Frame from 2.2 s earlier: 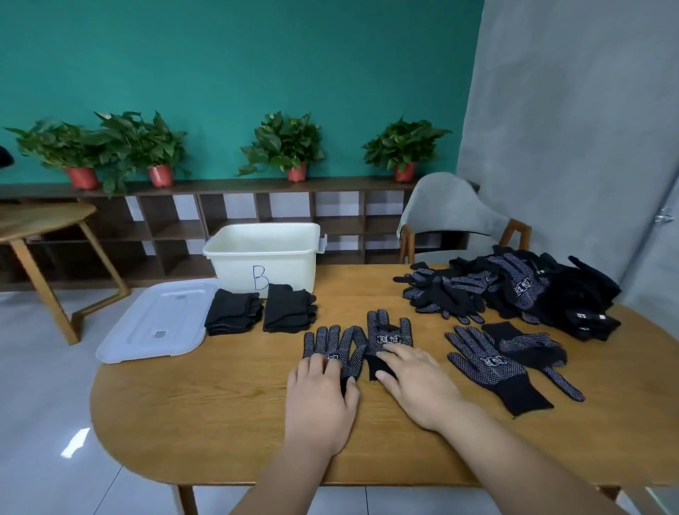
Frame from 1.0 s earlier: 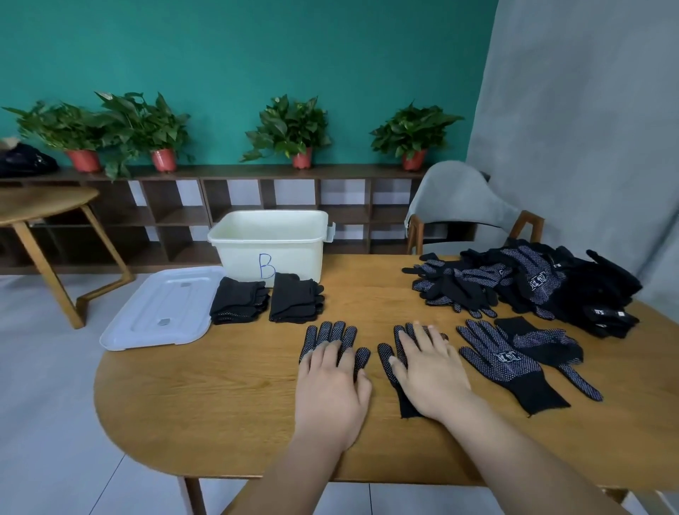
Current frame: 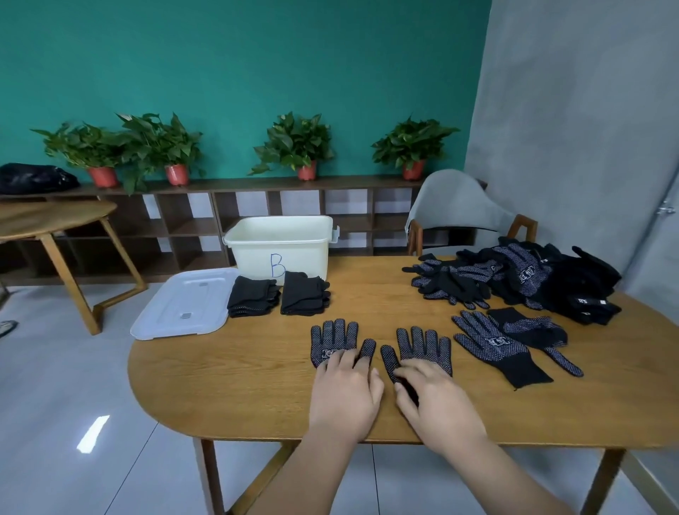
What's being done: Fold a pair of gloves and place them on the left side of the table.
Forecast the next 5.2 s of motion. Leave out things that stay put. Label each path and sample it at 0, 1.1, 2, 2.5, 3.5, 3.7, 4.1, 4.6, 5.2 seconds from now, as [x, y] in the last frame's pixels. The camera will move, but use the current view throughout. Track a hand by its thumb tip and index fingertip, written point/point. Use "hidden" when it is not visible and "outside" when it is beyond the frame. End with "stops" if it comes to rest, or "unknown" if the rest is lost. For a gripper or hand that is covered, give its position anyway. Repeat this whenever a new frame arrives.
black dotted work glove: [339, 346] [344, 362] [383, 378] [438, 352] [406, 349] stops
black dotted work glove: [417, 357] [415, 361] [402, 359] [402, 359] hidden hidden hidden hidden hidden
left hand: [373, 370]/[368, 369] [364, 366]/[362, 370] [385, 378]/[374, 350] [393, 385]/[387, 356] [398, 396]/[397, 377] [397, 396]/[397, 376] [397, 397]/[398, 376] [399, 398]/[399, 376] [394, 387]/[390, 364]
right hand: [399, 382]/[395, 373] [399, 374]/[398, 366] [407, 387]/[410, 379] [439, 298]/[432, 298] [416, 385]/[407, 371] [425, 389]/[413, 373] [420, 394]/[415, 383] [403, 344]/[404, 328] [383, 342]/[393, 317]

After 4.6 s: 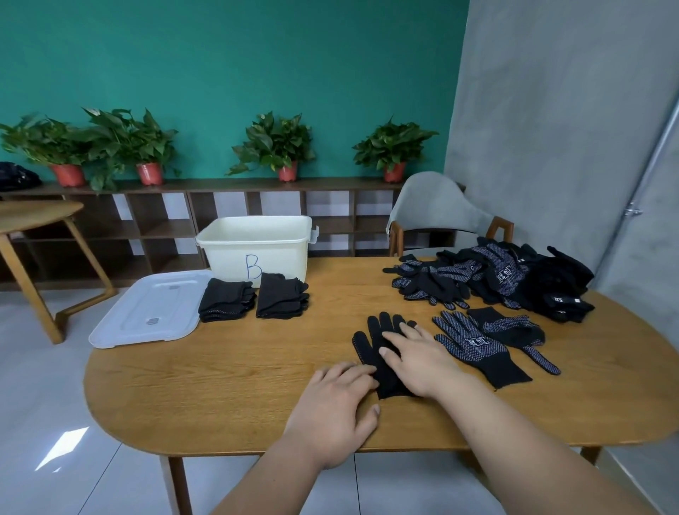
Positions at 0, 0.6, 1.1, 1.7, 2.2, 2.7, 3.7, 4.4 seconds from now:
black dotted work glove: [384, 353] [384, 353] [384, 380] [373, 362] [374, 362] [375, 361] [381, 371] [396, 373]
left hand: [378, 402]/[379, 379] [372, 390]/[369, 367] [378, 387]/[360, 354] [383, 406]/[374, 380] [366, 395]/[364, 395] [359, 394]/[357, 396] [362, 386]/[359, 370] [371, 399]/[377, 373]
right hand: [382, 346]/[384, 329] [362, 343]/[373, 318] [403, 341]/[393, 331] [388, 377]/[390, 350] [386, 389]/[384, 381] [381, 401]/[383, 392] [402, 376]/[402, 367] [413, 360]/[423, 354]

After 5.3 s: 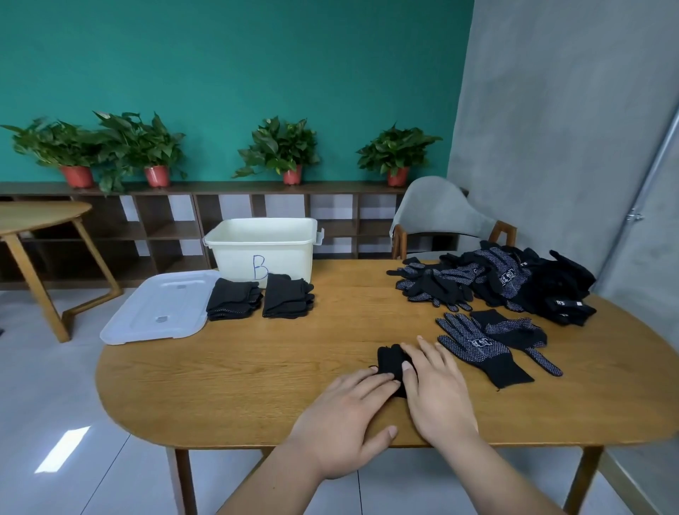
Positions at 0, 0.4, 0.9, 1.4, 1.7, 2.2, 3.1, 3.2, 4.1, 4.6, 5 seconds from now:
black dotted work glove: [394, 366] [388, 373] [352, 374] [265, 375] [177, 370] [138, 359] [131, 361] stops
black dotted work glove: [482, 347] [482, 347] [482, 347] [482, 347] [482, 347] [482, 347] [482, 347] [482, 347] [445, 343] [441, 356] [408, 378]
black dotted work glove: [516, 333] [516, 333] [516, 333] [516, 333] [516, 333] [516, 333] [516, 333] [516, 333] [516, 333] [478, 339] [445, 346]
left hand: [395, 425]/[397, 376] [393, 414]/[392, 377] [351, 407]/[351, 381] [275, 398]/[264, 372] [200, 391]/[174, 367] [168, 369]/[146, 352] [251, 379]/[238, 344] [284, 382]/[270, 347] [417, 392]/[402, 357] [420, 394]/[409, 359] [420, 396]/[417, 367]
right hand: [408, 362]/[405, 344] [407, 366]/[401, 358] [382, 384]/[374, 369] [317, 385]/[321, 360] [303, 392]/[312, 364] [300, 394]/[310, 364] [321, 369]/[323, 354] [340, 358]/[336, 347] [443, 362]/[442, 345] [462, 356]/[466, 339] [450, 363]/[444, 354]

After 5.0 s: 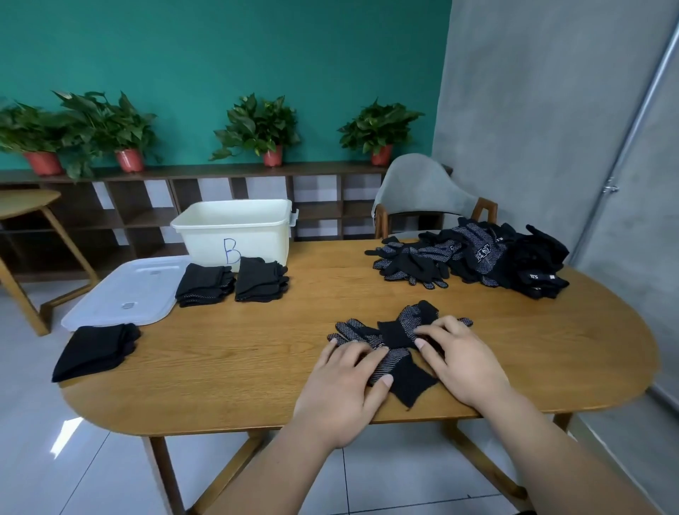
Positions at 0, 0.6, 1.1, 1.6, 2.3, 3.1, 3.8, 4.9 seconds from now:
black dotted work glove: [377, 356] [340, 340] [340, 341] [338, 340] [337, 338] [333, 320] [328, 313] [328, 313]
black dotted work glove: [416, 323] [406, 336] [407, 340] [402, 344] [409, 335] [471, 312] [486, 307] [486, 307]
black dotted work glove: hidden hidden hidden hidden [415, 266] [415, 266] [415, 266] [362, 284]
left hand: [387, 373]/[386, 344] [391, 375]/[386, 348] [395, 384]/[393, 358] [398, 390]/[395, 361] [383, 369]/[374, 346] [378, 357]/[360, 327] [374, 346]/[357, 311] [358, 342]/[346, 330]
right hand: [420, 340]/[416, 330] [424, 344]/[420, 326] [427, 335]/[425, 329] [410, 317]/[412, 309] [395, 346]/[399, 336] [446, 330]/[451, 324] [404, 286]/[416, 278] [383, 262]/[381, 261]

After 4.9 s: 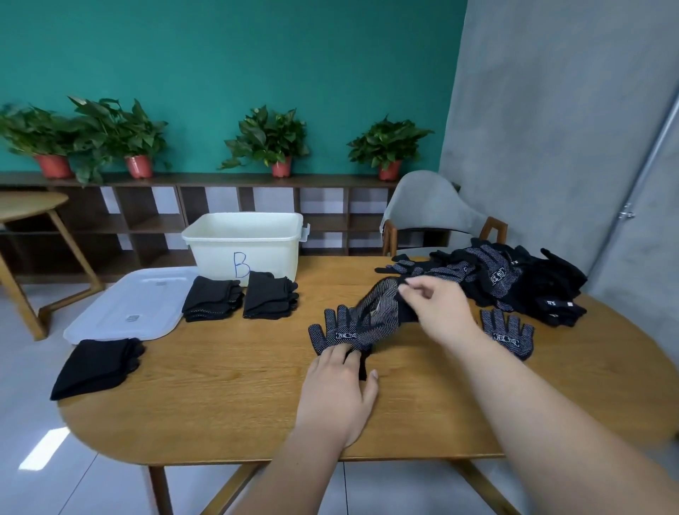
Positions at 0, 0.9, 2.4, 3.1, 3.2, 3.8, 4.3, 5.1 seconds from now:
black dotted work glove: [380, 308] [414, 348] [443, 355] stops
black dotted work glove: hidden [424, 292] [416, 285] [398, 335] [396, 336] [391, 319] [391, 336] [355, 353]
left hand: [373, 368]/[360, 354] [372, 368]/[358, 357] [381, 371]/[362, 334] [373, 369]/[352, 342] [373, 368]/[353, 342] [369, 372]/[350, 352] [339, 379]/[338, 371] [328, 390]/[320, 357]
right hand: [401, 285]/[400, 284] [422, 366]/[422, 360] [407, 289]/[410, 282] [429, 331]/[416, 312] [421, 343]/[410, 323] [399, 290]/[390, 289] [392, 294]/[388, 284] [348, 373]/[350, 347]

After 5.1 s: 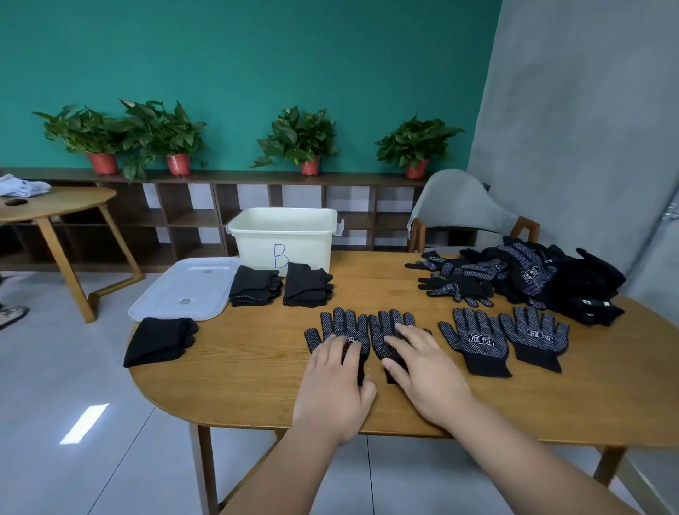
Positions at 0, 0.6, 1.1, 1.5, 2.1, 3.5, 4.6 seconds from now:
black dotted work glove: [342, 338] [342, 338] [342, 338] [342, 338] [352, 338] [376, 375] hidden
black dotted work glove: [394, 338] [400, 340] [403, 341] [403, 341] [409, 342] [375, 333] [379, 340]
left hand: [368, 371]/[358, 342] [374, 372]/[364, 338] [365, 374]/[363, 367] [364, 375]/[364, 369] [368, 374]/[369, 358] [370, 374]/[360, 350] [369, 376]/[358, 346]
right hand: [385, 358]/[386, 334] [386, 366]/[385, 339] [418, 366]/[426, 365] [418, 362]/[429, 365] [433, 353]/[432, 335] [395, 382]/[384, 370] [380, 382]/[369, 376]

